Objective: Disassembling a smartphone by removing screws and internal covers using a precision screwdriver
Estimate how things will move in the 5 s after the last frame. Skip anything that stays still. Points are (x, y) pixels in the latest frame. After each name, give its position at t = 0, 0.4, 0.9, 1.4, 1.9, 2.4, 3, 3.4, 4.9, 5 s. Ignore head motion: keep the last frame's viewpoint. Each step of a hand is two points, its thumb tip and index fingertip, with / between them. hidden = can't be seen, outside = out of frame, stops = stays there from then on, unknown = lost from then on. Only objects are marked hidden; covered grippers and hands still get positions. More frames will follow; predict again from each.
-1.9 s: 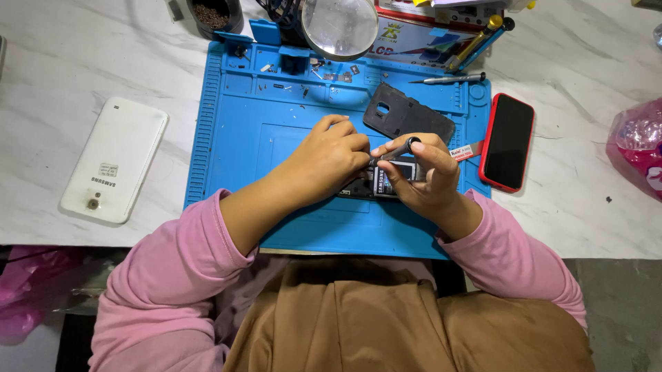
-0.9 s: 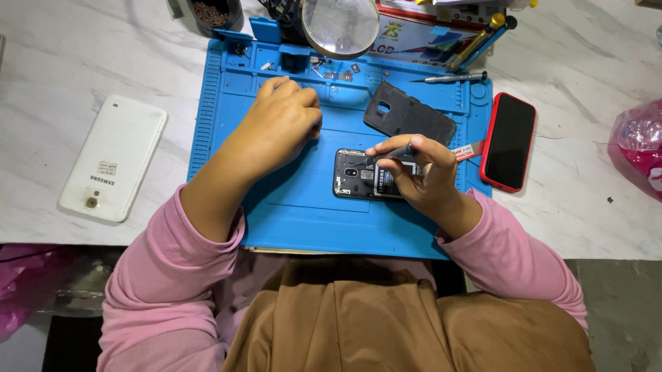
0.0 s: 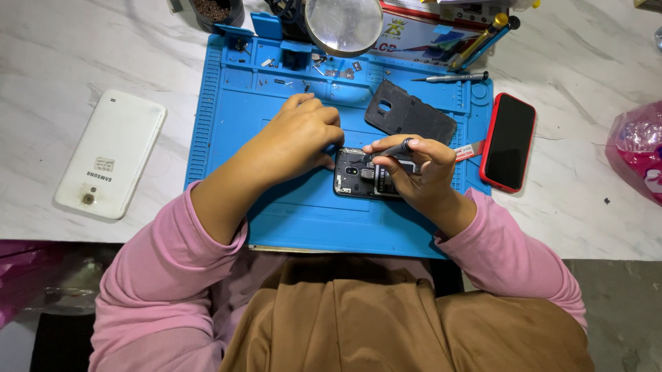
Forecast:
gray precision screwdriver with black cap: (391, 151) (383, 158) (384, 161) (376, 169) (381, 174) (376, 176) (376, 180) (374, 179) (372, 171) (375, 171)
opened black smartphone with exposed Samsung battery: (380, 175) (386, 184) (386, 184) (388, 186) (389, 187) (389, 195) (389, 195) (389, 195) (392, 184) (392, 184)
left hand: (331, 163)/(334, 143) (342, 185)/(344, 158) (344, 182)/(345, 160) (365, 184)/(364, 171) (377, 186)/(368, 175) (373, 188)/(385, 168) (372, 193)/(369, 175) (374, 192)/(369, 175) (346, 177)/(346, 165) (345, 177)/(347, 166)
right hand: (375, 156)/(407, 139) (368, 166)/(397, 147) (367, 171)/(393, 152) (364, 180)/(388, 158) (373, 182)/(385, 171) (372, 184)/(383, 169) (373, 184)/(381, 174) (374, 182)/(380, 174) (357, 185)/(379, 162) (365, 176)/(380, 162)

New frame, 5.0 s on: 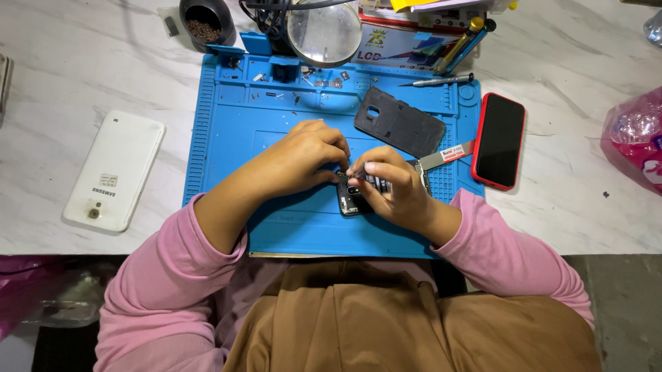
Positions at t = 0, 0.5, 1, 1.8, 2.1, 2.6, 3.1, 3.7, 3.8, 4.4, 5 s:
gray precision screwdriver with black cap: (361, 175) (361, 175) (362, 164) (389, 152) (393, 149) (393, 149) (390, 148) (386, 148) (381, 151) (370, 154) (355, 155)
left hand: (337, 183)/(338, 172) (340, 184)/(341, 178) (343, 185)/(343, 175) (349, 173)/(343, 173) (349, 169)/(343, 171) (347, 161)/(342, 161) (344, 162)/(337, 169) (328, 152)/(325, 151) (308, 150)/(305, 147) (301, 142)/(302, 134) (328, 180)/(327, 158)
right hand: (352, 180)/(364, 165) (351, 182)/(367, 164) (358, 174)/(373, 149) (377, 165)/(410, 135) (381, 162)/(417, 135) (382, 161)/(416, 134) (380, 161)/(414, 132) (378, 159)/(408, 132) (371, 162)/(395, 135) (362, 162)/(383, 141) (348, 162)/(366, 140)

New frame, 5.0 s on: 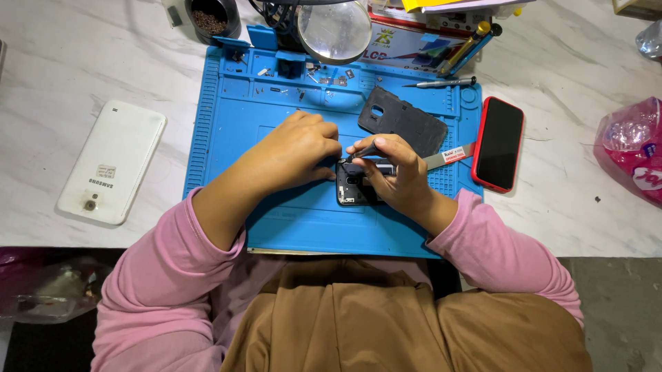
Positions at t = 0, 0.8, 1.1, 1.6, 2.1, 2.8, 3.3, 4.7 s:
gray precision screwdriver with black cap: (363, 153) (356, 153) (352, 155) (355, 155) (355, 165) (357, 162) (358, 164) hidden
left hand: (331, 178)/(331, 156) (350, 161)/(347, 160) (351, 168)/(344, 154) (354, 165)/(349, 152) (356, 173)/(362, 158) (361, 174)/(351, 156) (357, 174)/(357, 163) (334, 163)/(335, 156)
right hand: (355, 160)/(375, 138) (356, 162)/(357, 137) (355, 167)/(356, 142) (363, 165)/(360, 144) (357, 173)/(354, 153) (360, 170)/(361, 153) (360, 171)/(363, 153) (352, 159)/(353, 143)

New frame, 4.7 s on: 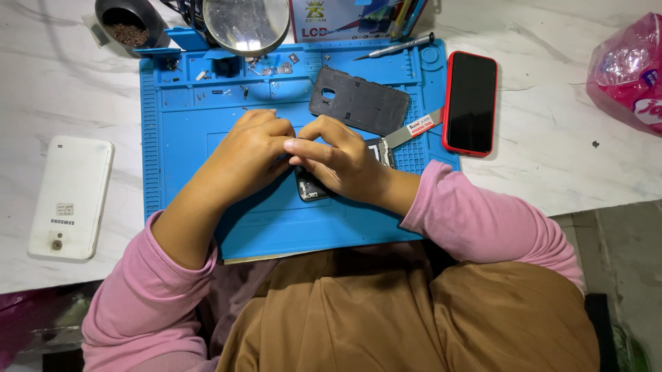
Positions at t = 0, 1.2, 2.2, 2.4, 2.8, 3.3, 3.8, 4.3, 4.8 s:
gray precision screwdriver with black cap: hidden (302, 135) (304, 136) (308, 128) (307, 134) (304, 146) (348, 116) (368, 108) (390, 96)
opened black smartphone with exposed Samsung battery: (344, 170) (340, 170) (335, 172) (334, 172) (333, 173) (331, 174) (323, 176) stops
left hand: (290, 159)/(288, 152) (293, 157)/(286, 149) (300, 159)/(295, 154) (289, 151)/(287, 147) (294, 164)/(291, 156) (292, 160)/(290, 155) (295, 144)/(287, 144) (250, 142)/(251, 148) (321, 197)/(316, 141)
right hand: (294, 157)/(283, 141) (294, 151)/(301, 117) (299, 151)/(310, 118) (306, 146)/(315, 105) (299, 152)/(309, 113) (300, 157)/(307, 126) (337, 129)/(369, 95) (355, 121)/(389, 100) (373, 117)/(407, 76)

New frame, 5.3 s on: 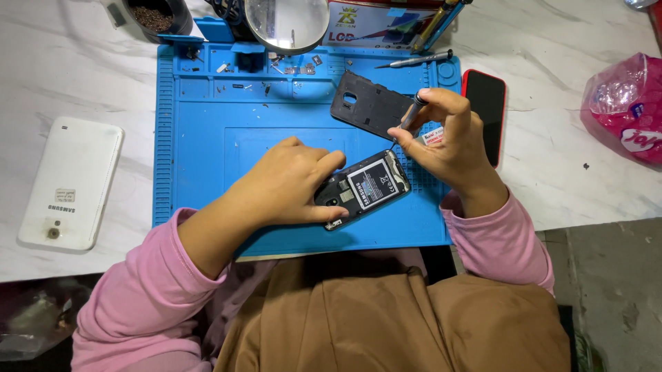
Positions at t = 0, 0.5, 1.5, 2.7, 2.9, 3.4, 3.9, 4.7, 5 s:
gray precision screwdriver with black cap: (409, 117) (402, 115) (385, 119) (374, 132) (376, 130) (373, 125) (382, 127) (377, 126) (378, 124)
left hand: (342, 215)/(337, 172) (346, 215)/(373, 170) (338, 171)/(333, 160) (338, 173)/(336, 163) stops
right hand: (394, 127)/(425, 91) (385, 129)/(414, 96) (370, 129)/(403, 100) (364, 138)/(379, 114) (365, 139)/(383, 119) (368, 133)/(380, 109) (373, 135)/(394, 117) (368, 136)/(383, 111) (366, 136)/(388, 110)

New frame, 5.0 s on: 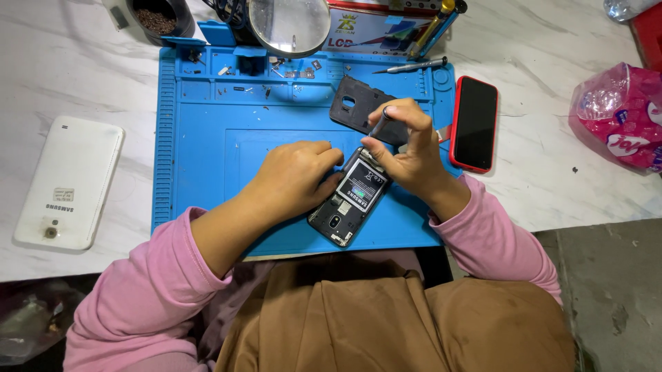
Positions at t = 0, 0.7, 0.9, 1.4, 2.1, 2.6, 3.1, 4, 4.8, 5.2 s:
left hand: (338, 178)/(335, 166) (338, 177)/(335, 165) (337, 177)/(334, 165) (337, 177)/(336, 164) (337, 176)/(335, 164) (337, 176)/(335, 164) (336, 176)/(335, 164) (337, 172)/(336, 155) (351, 149)/(351, 139) (356, 149)/(354, 142)
right hand: (366, 138)/(387, 113) (363, 142)/(388, 113) (374, 132)/(391, 107) (378, 130)/(393, 107) (372, 133)/(387, 107) (374, 130)/(391, 106) (371, 134)/(385, 106) (366, 134)/(380, 109) (371, 139)/(387, 118) (372, 137)/(388, 117)

